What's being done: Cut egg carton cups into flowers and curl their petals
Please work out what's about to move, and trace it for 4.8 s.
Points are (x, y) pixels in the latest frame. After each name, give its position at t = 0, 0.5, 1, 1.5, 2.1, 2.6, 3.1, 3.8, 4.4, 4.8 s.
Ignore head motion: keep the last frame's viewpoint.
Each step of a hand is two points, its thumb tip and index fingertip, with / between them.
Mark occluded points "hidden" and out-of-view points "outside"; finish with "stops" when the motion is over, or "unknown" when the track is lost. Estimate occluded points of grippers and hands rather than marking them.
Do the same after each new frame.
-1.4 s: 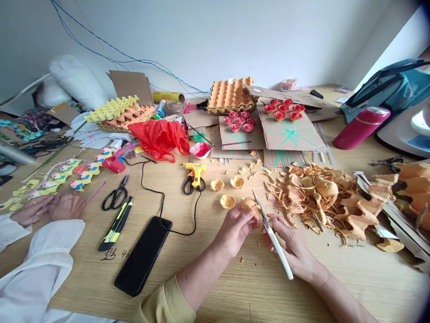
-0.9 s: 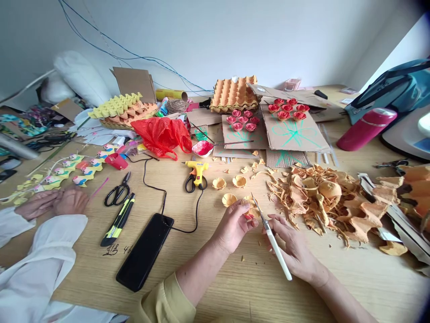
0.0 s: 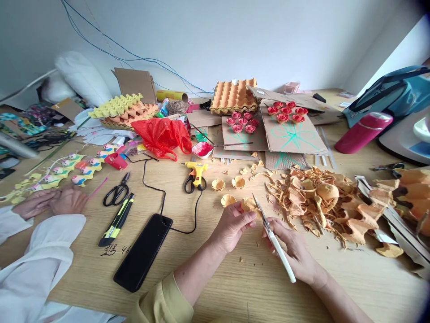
white-handled scissors: (271, 235) (271, 236) (271, 237) (272, 237) (272, 236) (270, 237) (287, 216) (294, 212) (295, 214) (290, 216)
orange egg carton flower cup: (249, 206) (249, 207) (245, 205) (249, 207) (248, 206) (249, 206) (261, 216) (270, 226) (209, 200) (215, 205)
left hand: (258, 214)/(252, 214) (260, 215)/(255, 215) (257, 214)/(253, 210) (261, 216)/(256, 213) (263, 216)/(257, 210) (260, 219)/(248, 215) (271, 229)/(262, 220) (264, 220)/(265, 227) (210, 206)/(211, 209) (216, 212)/(216, 216)
right hand: (269, 246)/(266, 245) (270, 250)/(265, 245) (271, 249)/(267, 248) (270, 252)/(267, 247) (270, 250)/(267, 247) (267, 248)/(270, 250) (273, 233)/(272, 224) (277, 229)/(276, 220) (277, 230)/(278, 221) (274, 232)/(274, 223)

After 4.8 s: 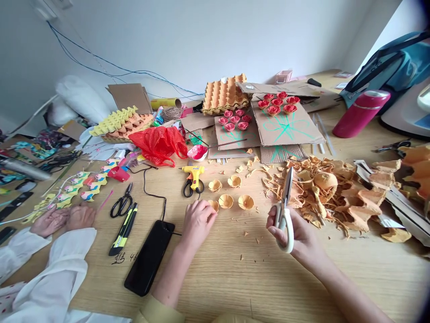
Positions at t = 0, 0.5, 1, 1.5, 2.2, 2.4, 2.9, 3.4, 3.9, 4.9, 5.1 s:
white-handled scissors: (284, 211) (284, 210) (287, 209) (287, 201) (281, 208) (282, 208) (280, 209) (285, 205) (270, 219) (275, 215) (276, 214)
orange egg carton flower cup: (226, 201) (226, 201) (227, 201) (262, 212) (261, 230) (262, 232) (262, 233) (258, 226) (258, 223) (262, 224) (261, 223)
left hand: (214, 213)/(215, 217) (210, 211)/(210, 213) (226, 207)/(227, 209) (254, 213)/(252, 212) (260, 225)/(256, 230) (263, 225)/(260, 229) (267, 231)/(260, 233) (261, 224)/(256, 227) (256, 222)/(254, 226) (262, 224)/(258, 222) (260, 223)/(256, 222)
right hand: (269, 228)/(270, 219) (270, 227)/(270, 219) (281, 225)/(273, 219) (272, 220)/(274, 209) (269, 228)/(268, 216) (269, 226)/(268, 216) (266, 228)/(268, 217) (270, 223)/(272, 213) (267, 231)/(268, 230) (274, 224)/(280, 229) (276, 222)/(282, 226)

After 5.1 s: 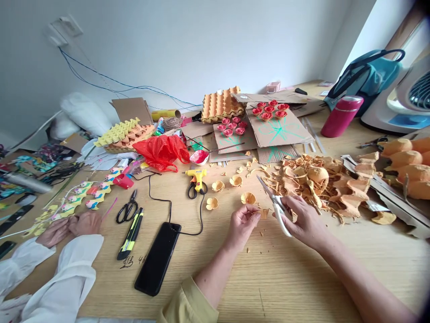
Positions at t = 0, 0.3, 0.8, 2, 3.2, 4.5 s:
white-handled scissors: (276, 205) (271, 215) (265, 217) (264, 220) (265, 222) (266, 223)
orange egg carton flower cup: (263, 213) (249, 206) (244, 206) (249, 211) (249, 212) (250, 209)
left hand: (262, 213)/(259, 214) (249, 205)/(248, 207) (243, 201)/(242, 203) (251, 207)/(251, 209) (250, 207)/(251, 209) (254, 209)/(252, 214)
right hand: (276, 212)/(282, 216) (271, 221)/(273, 218) (268, 222)/(271, 215) (265, 229)/(268, 218) (267, 230)/(271, 228) (268, 230)/(272, 225)

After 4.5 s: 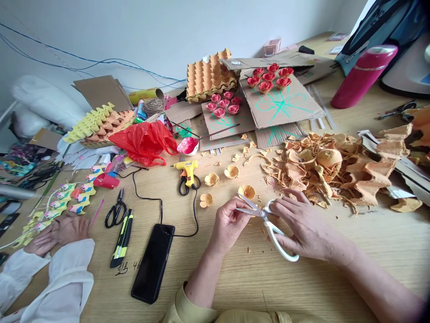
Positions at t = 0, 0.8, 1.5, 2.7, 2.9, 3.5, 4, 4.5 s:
white-handled scissors: (268, 222) (269, 222) (273, 206) (283, 194) (283, 194) (272, 214) (271, 224) (270, 224)
orange egg carton flower cup: (249, 210) (248, 212) (255, 213) (262, 218) (261, 218) (245, 209) stops
left hand: (255, 210)/(252, 215) (252, 211)/(251, 216) (253, 211)/(252, 209) (272, 229)/(265, 210) (269, 227)/(260, 218) (245, 215)/(243, 210) (239, 211)/(235, 212) (243, 214)/(238, 211)
right hand: (271, 230)/(276, 224) (271, 232)/(278, 226) (275, 215)/(278, 217) (272, 217)/(275, 210) (273, 216)/(274, 209) (266, 225)/(274, 230) (268, 234)/(275, 241) (265, 239)/(273, 240)

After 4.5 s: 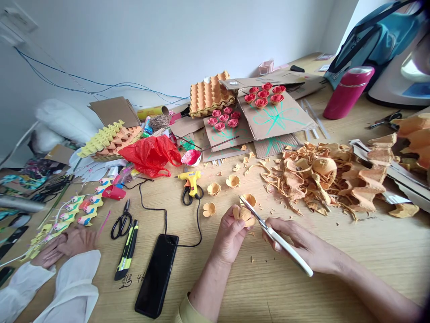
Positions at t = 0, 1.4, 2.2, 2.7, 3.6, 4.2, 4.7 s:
white-handled scissors: (271, 231) (277, 214) (279, 209) (286, 207) (266, 225) (267, 229) (267, 231)
orange egg carton flower cup: (243, 215) (252, 220) (260, 227) (261, 218) (240, 208) (241, 208) (244, 212)
left hand: (244, 221)/(240, 218) (257, 227)/(250, 224) (259, 230)/(257, 209) (269, 234)/(270, 221) (246, 216)/(242, 220) (251, 219)/(247, 220) (256, 222)/(254, 223)
right hand: (267, 246)/(275, 247) (272, 230)/(275, 230) (270, 234)/(269, 222) (270, 229)/(273, 216) (264, 238)/(272, 235) (264, 241)/(271, 236) (264, 244)/(269, 238)

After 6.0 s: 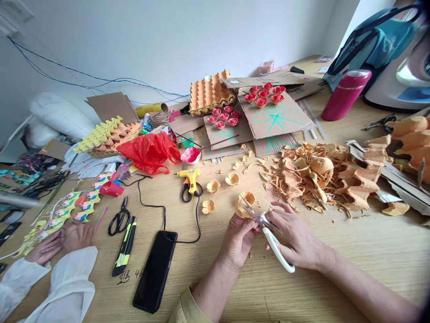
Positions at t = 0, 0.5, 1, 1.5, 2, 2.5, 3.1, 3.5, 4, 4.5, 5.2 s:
white-handled scissors: (266, 228) (266, 226) (266, 225) (267, 227) (270, 219) (284, 201) (275, 206) (274, 223) (274, 217) (266, 221) (264, 221)
orange egg carton flower cup: (244, 209) (241, 206) (242, 206) (241, 204) (242, 206) (258, 216) (253, 220) (249, 214) (252, 219) (244, 209) (245, 211)
left hand: (256, 220)/(253, 219) (249, 219)/(249, 218) (252, 218)/(250, 216) (251, 218)/(249, 213) (247, 215)/(247, 213) (270, 231)/(267, 218) (251, 218)/(246, 218) (244, 212)/(243, 201) (247, 215)/(248, 209) (241, 208)/(237, 208) (244, 209)/(243, 210)
right hand: (263, 242)/(266, 234) (266, 237)/(273, 236) (266, 238)/(275, 234) (267, 237)/(277, 235) (269, 224)/(275, 228) (270, 225)/(271, 214) (270, 225)/(270, 223) (278, 230)/(272, 242) (281, 221)/(273, 236) (267, 229)/(277, 233) (265, 229)/(272, 226)

